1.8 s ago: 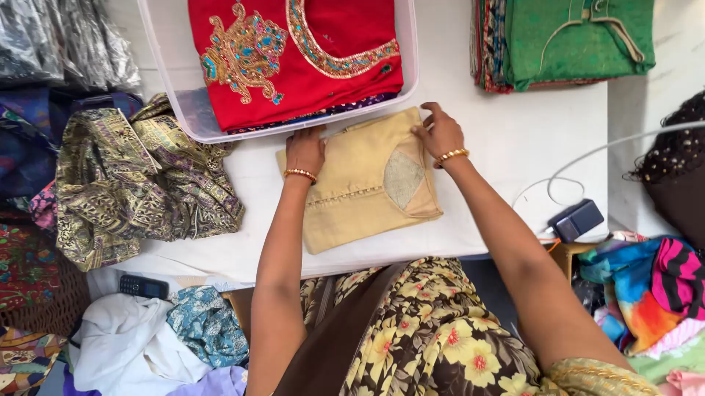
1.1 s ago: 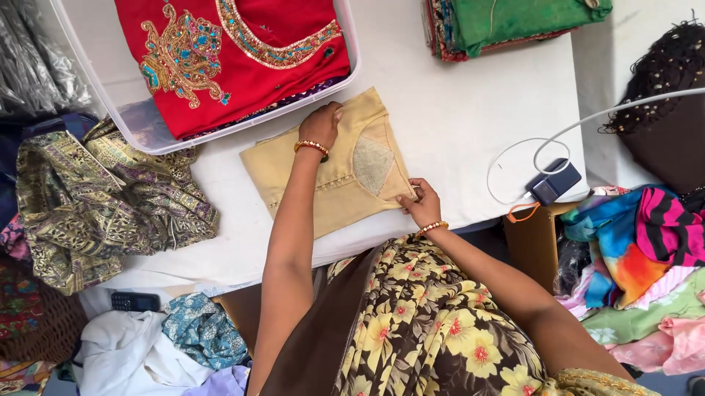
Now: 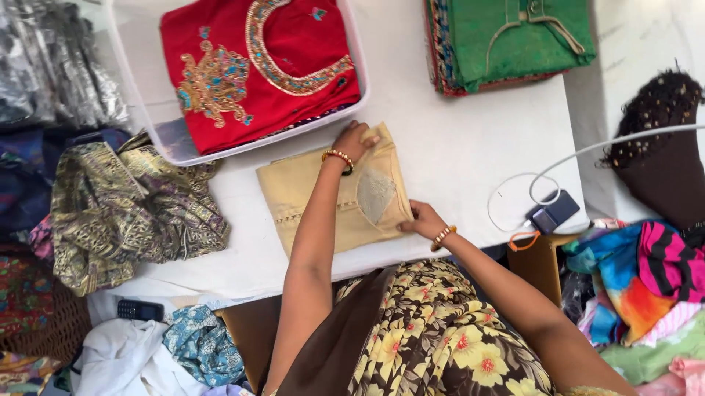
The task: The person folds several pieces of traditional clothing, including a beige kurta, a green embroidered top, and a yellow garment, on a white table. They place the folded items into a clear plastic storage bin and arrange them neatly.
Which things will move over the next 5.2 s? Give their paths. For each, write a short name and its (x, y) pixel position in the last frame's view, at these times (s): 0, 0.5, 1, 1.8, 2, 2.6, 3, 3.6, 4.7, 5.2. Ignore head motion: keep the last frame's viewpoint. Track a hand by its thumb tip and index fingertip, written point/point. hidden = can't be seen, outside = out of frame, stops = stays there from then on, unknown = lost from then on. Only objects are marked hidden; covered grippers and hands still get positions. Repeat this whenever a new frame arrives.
beige kurta: (336, 192) (275, 190) (237, 28) (252, 47) (252, 51) (242, 42) (418, 128) (387, 143) (379, 155) (403, 154)
clear plastic bin of folded clothes: (240, 68) (240, 68) (240, 68) (240, 68) (240, 68) (240, 68) (240, 68) (226, 41) (202, 57) (202, 57)
left hand: (378, 138)/(367, 130) (199, 155)/(181, 126) outside (186, 64)/(167, 67) (185, 61)/(173, 68) (157, 42)/(143, 36) (335, 140)/(329, 121) (244, 110)/(203, 133) (346, 196)/(335, 185) (367, 167)/(353, 151)
right hand: (398, 225)/(394, 207) (378, 265)/(349, 246) (309, 63)/(318, 14) (311, 60)/(314, 29) (327, 52)/(318, 24) (317, 49)/(307, 11) (463, 190)/(478, 173) (330, 47)/(349, 8) (424, 122)/(435, 105) (447, 164)/(448, 150)

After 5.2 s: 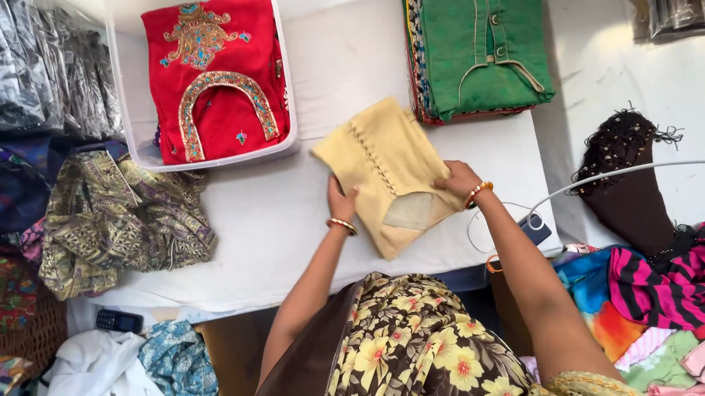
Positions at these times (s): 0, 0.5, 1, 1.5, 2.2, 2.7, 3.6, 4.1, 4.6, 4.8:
beige kurta: (391, 176) (379, 171) (381, 178) (382, 177) (383, 181) (380, 181) (379, 170) (379, 170) (378, 173) (377, 179)
clear plastic bin of folded clothes: (204, 77) (204, 77) (204, 77) (204, 77) (204, 77) (204, 77) (172, 101) (163, 114) stops
left hand: (356, 187)/(343, 171) (337, 178)/(324, 165) (325, 140)/(324, 133) (320, 148)/(328, 144) (325, 126)/(332, 131) (317, 139)/(321, 141) (193, 183)/(148, 191) (295, 170)/(300, 166) (323, 179)/(324, 170) (333, 209)/(332, 205)
right hand: (433, 188)/(435, 175) (409, 155)/(416, 130) (413, 113)/(417, 98) (430, 126)/(425, 123) (416, 111)/(412, 113) (414, 129)/(417, 120) (258, 137)/(254, 95) (406, 113)/(406, 106) (433, 151)/(431, 146) (436, 185)/(435, 176)

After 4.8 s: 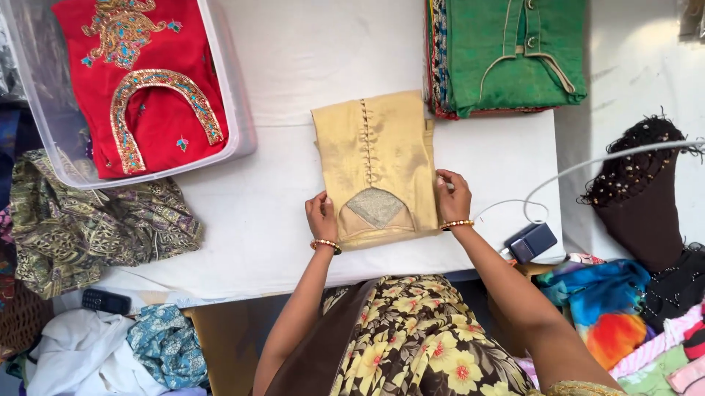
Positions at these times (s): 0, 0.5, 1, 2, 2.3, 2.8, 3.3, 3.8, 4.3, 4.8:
beige kurta: (376, 171) (379, 174) (382, 171) (386, 145) (378, 124) (372, 132) (374, 147) (376, 169) (369, 163) (372, 162)
left hand: (328, 198)/(328, 192) (346, 210)/(340, 201) (337, 209)/(346, 209) (270, 60)/(273, 44) (341, 207)/(321, 195) (342, 232)/(328, 217) (351, 247)/(351, 238) (331, 204)/(328, 200) (333, 197)/(319, 198) (330, 186)/(328, 192)
right hand: (437, 180)/(438, 170) (425, 201)/(428, 192) (442, 189)/(436, 192) (481, 39)/(485, 22) (430, 203)/(445, 176) (431, 219)/(440, 193) (432, 228)/(429, 211) (423, 180)/(420, 176) (407, 179)/(427, 172) (409, 172)/(424, 169)

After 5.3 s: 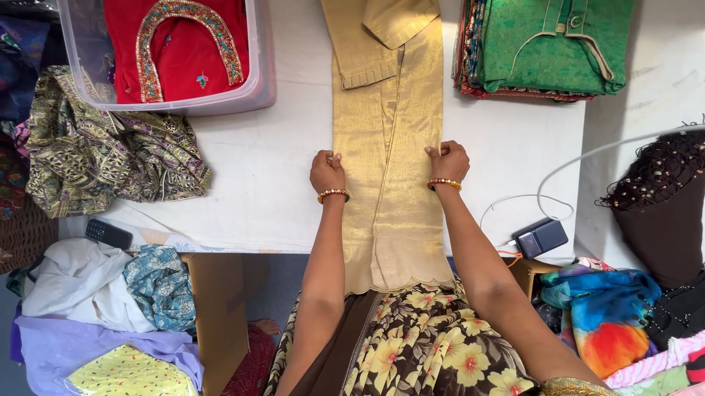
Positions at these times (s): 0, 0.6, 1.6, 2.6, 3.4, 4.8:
beige kurta: (389, 134) (391, 138) (385, 110) (369, 78) (376, 95) (385, 87)
left hand: (339, 155)/(333, 160) (333, 159)/(331, 169) (352, 86)/(334, 69) (355, 9)/outside (330, 29)/(326, 32) (361, 40)/(360, 19)
right hand: (427, 150)/(441, 151) (443, 149)/(447, 155) (400, 106)/(408, 80) outside (396, 60)/(401, 36) (407, 17)/outside

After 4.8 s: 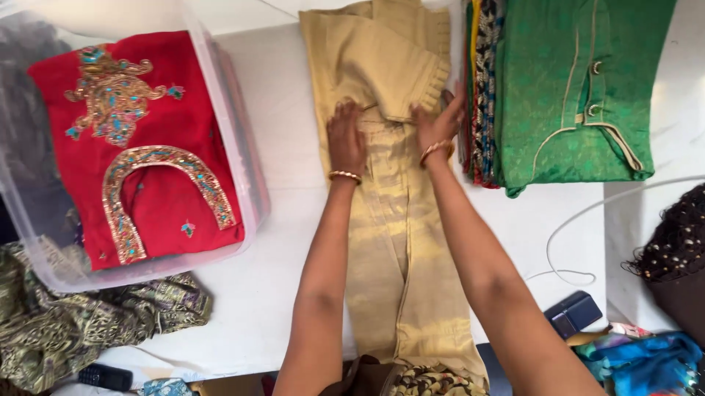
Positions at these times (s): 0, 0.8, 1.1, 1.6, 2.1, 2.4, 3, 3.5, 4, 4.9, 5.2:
beige kurta: (397, 181) (390, 199) (390, 200) (393, 190) (392, 191) (396, 190) (392, 194) (387, 183) (381, 156) (384, 169) (384, 172)
left hand: (360, 129)/(356, 104) (321, 177)/(320, 161) (324, 133)/(311, 116) (342, 80)/(330, 40) (358, 85)/(353, 52) (395, 83)/(401, 65) (340, 41)/(330, 20) (364, 2)/outside (300, 17)/(294, 7) (396, 122)/(401, 102) (338, 84)/(321, 49)
right hand: (413, 101)/(455, 79) (366, 197)/(358, 193) (394, 195)/(390, 184) (399, 197)/(404, 181) (396, 202)/(402, 185) (396, 200)/(401, 183) (396, 199)/(400, 183) (392, 116)/(403, 98) (388, 33)/outside (428, 38)/(433, 11) (376, 79)/(395, 36)

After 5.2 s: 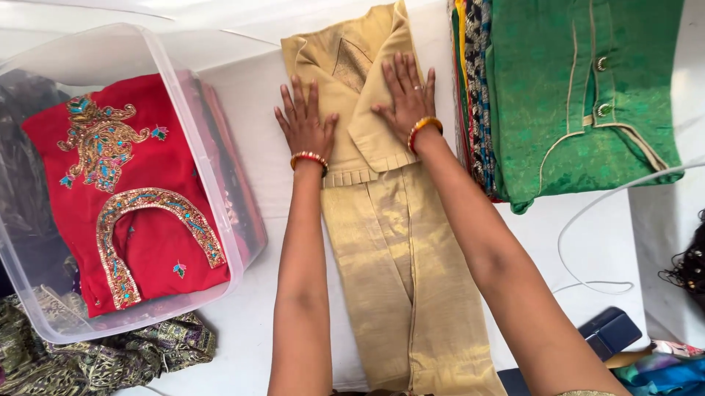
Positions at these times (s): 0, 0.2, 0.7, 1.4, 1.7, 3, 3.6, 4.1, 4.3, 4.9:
beige kurta: (388, 196) (391, 194) (387, 195) (395, 212) (398, 226) (402, 234) (394, 225) (391, 188) (396, 171) (388, 156)
left hand: (333, 113)/(312, 80) (344, 102)/(316, 69) (344, 95)/(318, 64) (381, 307)/(388, 280) (371, 372)/(392, 348) (367, 351)/(360, 357) (403, 367)/(413, 348) (364, 311)/(360, 296) (350, 254)/(337, 239) (376, 309)/(371, 295)
right hand: (371, 104)/(386, 60) (366, 96)/(379, 51) (366, 104)/(381, 56) (453, 276)/(439, 254) (492, 334)/(458, 320) (491, 323)/(491, 323) (470, 354)/(455, 337) (475, 283)/(475, 269) (465, 224)/(468, 203) (468, 288)/(468, 277)

